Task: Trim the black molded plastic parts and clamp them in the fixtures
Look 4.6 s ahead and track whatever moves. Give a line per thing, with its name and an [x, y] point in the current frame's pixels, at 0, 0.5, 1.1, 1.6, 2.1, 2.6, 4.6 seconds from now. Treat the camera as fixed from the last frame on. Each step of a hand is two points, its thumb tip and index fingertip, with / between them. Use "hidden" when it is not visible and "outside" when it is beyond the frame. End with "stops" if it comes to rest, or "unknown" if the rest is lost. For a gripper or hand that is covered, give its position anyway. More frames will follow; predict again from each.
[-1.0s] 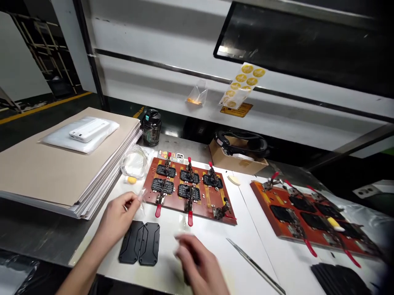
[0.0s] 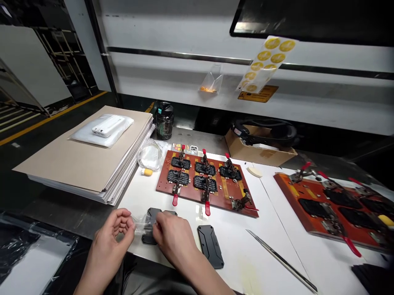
black molded plastic cover: [150, 226] [147, 231] [141, 241] [141, 258] [147, 252] [123, 239] outside
small clear plastic bag: [142, 225] [129, 228] [104, 233] [124, 242] [149, 252] [120, 270] outside
left hand: [134, 223]/[129, 215] [125, 222]/[123, 227] [132, 230]/[133, 234] [131, 248]/[141, 245] [139, 248]/[150, 255] [110, 248]/[119, 234] outside
right hand: [157, 221]/[159, 226] [151, 236]/[155, 217] [149, 243]/[150, 252] [143, 251]/[150, 254] [140, 262]/[134, 234] [129, 271]/[114, 282] unknown

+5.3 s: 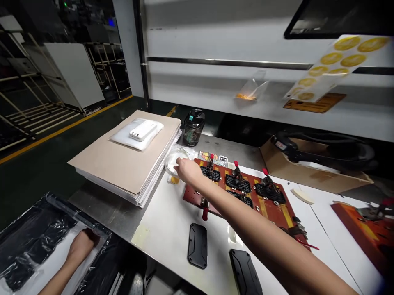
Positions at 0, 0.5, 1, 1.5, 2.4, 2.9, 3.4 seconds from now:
black molded plastic cover: [198, 245] [198, 245] [198, 245] [198, 245] [199, 258] [183, 242] [188, 232]
small clear plastic bag: hidden hidden [174, 173] [168, 226] [164, 232] [148, 231] [191, 233]
right hand: [178, 168]/[181, 168] [182, 164]/[180, 163] [176, 174]/[176, 177] [183, 224]/[186, 228] [204, 256]/[202, 237] [191, 250]/[195, 263] [201, 264]/[193, 222]

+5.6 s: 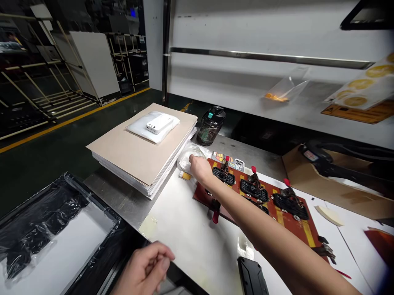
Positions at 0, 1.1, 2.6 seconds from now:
black molded plastic cover: [252, 277] [252, 277] [192, 237]
small clear plastic bag: hidden [192, 221] [200, 236]
right hand: [192, 161]/[192, 161] [209, 239]/[208, 243] [214, 268]/[212, 250]

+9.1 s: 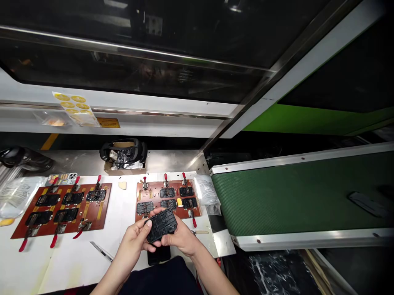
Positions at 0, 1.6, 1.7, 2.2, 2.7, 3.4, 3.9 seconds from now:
black molded plastic cover: [162, 225] [146, 195] stops
stack of black plastic covers: [159, 255] [159, 255] [159, 255] [159, 255] [157, 247] [146, 250] [146, 249]
left hand: [156, 221]/[159, 217] [141, 195]/[141, 188] [141, 195]/[141, 188] [138, 199]/[138, 193] [152, 248]/[150, 250] [143, 253]/[140, 254] [134, 252]/[131, 253]
right hand: [163, 242]/[156, 212] [144, 174]/[146, 177] [143, 172]/[146, 177] [145, 183]/[149, 186] [167, 243]/[168, 242] [155, 248]/[158, 242] [177, 251]/[175, 250]

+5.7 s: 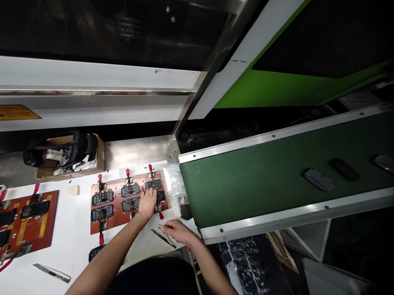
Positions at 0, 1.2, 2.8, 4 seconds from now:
black molded plastic cover: [159, 197] [128, 253] outside [108, 275]
cream-handled cutting pliers: [166, 233] [133, 265] [114, 271] [147, 260]
left hand: [159, 199]/[158, 193] [125, 270]/[129, 260] outside outside/[105, 287]
right hand: [162, 228]/[166, 233] [129, 283]/[128, 257] outside/[108, 286] [137, 276]/[139, 277]

